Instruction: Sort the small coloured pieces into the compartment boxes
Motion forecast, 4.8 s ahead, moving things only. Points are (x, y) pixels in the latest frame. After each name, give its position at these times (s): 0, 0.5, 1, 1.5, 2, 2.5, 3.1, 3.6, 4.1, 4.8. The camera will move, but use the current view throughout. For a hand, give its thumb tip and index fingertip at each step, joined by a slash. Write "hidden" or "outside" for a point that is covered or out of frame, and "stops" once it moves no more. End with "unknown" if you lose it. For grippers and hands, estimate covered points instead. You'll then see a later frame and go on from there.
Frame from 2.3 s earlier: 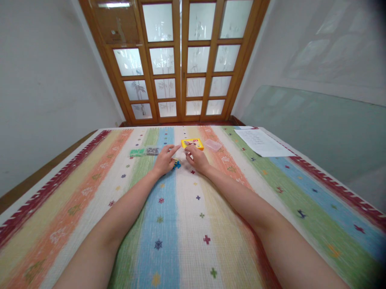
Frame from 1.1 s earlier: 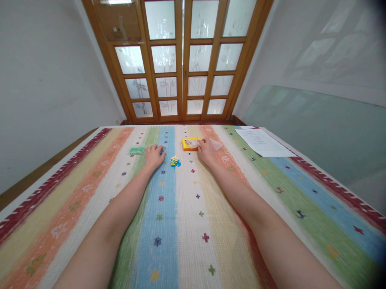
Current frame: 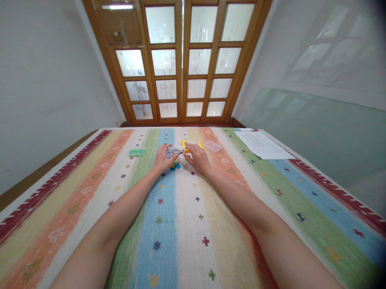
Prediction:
clear box for brown pieces: (174, 152) (175, 156) (178, 153) (174, 150) (177, 153) (176, 150) (175, 153) (173, 153) (165, 148) (167, 146)
left hand: (177, 155)/(173, 146) (180, 157)/(177, 148) (178, 159)/(176, 143) (171, 158)/(174, 141) (173, 161)/(179, 146) (172, 150)/(175, 142) (175, 150)/(172, 144) (174, 149)/(172, 147) (164, 149)/(158, 146) (148, 151)/(151, 147)

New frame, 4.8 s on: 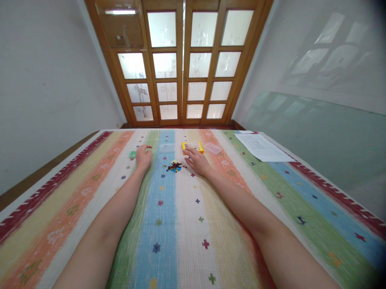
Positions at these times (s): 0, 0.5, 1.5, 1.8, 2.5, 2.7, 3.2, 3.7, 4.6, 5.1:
clear box for green pieces: (136, 154) (149, 151) (176, 156) (180, 157) (172, 152) (172, 151) (171, 151) (170, 151) (170, 151) (174, 149)
left hand: (148, 152)/(152, 148) (149, 155)/(145, 149) (178, 158)/(178, 151) (179, 160)/(178, 147) (167, 147)/(171, 144) (167, 149)/(168, 143) (168, 155)/(168, 143) (168, 157)/(170, 152) (169, 156)/(169, 151) (172, 153)/(172, 145)

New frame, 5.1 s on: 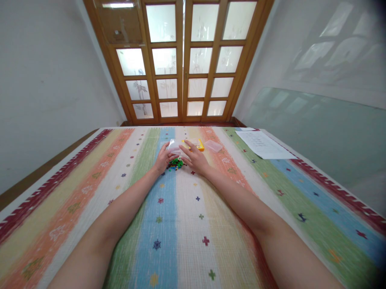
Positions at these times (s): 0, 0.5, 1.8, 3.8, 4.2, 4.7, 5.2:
yellow cardboard box: (194, 145) (192, 146) (183, 147) (143, 146) stops
small clear plastic box: hidden hidden (183, 144) (144, 142) stops
clear box for brown pieces: hidden hidden (164, 148) (127, 147) stops
clear box for green pieces: (174, 147) (168, 146) (162, 144) (127, 143) stops
empty clear plastic box: (213, 146) (213, 146) (199, 147) (161, 144) stops
pile of small coloured pieces: (176, 164) (176, 164) (176, 164) (176, 164) (177, 163) (188, 158) hidden
left hand: (172, 151)/(172, 143) (168, 147)/(161, 139) (158, 147)/(153, 143) (127, 149)/(121, 141) (180, 166)/(179, 156) (192, 161)/(190, 159) (185, 158)/(185, 159)
right hand: (183, 158)/(179, 146) (187, 154)/(186, 143) (204, 150)/(201, 148) (165, 147)/(163, 142) (200, 148)/(197, 151) (198, 150)/(196, 154) (197, 150)/(195, 154)

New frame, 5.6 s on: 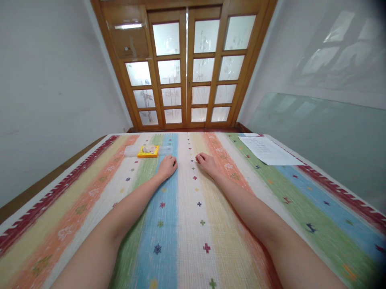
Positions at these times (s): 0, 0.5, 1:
left hand: (176, 164)/(176, 165) (159, 165)/(159, 167) (148, 165)/(147, 163)

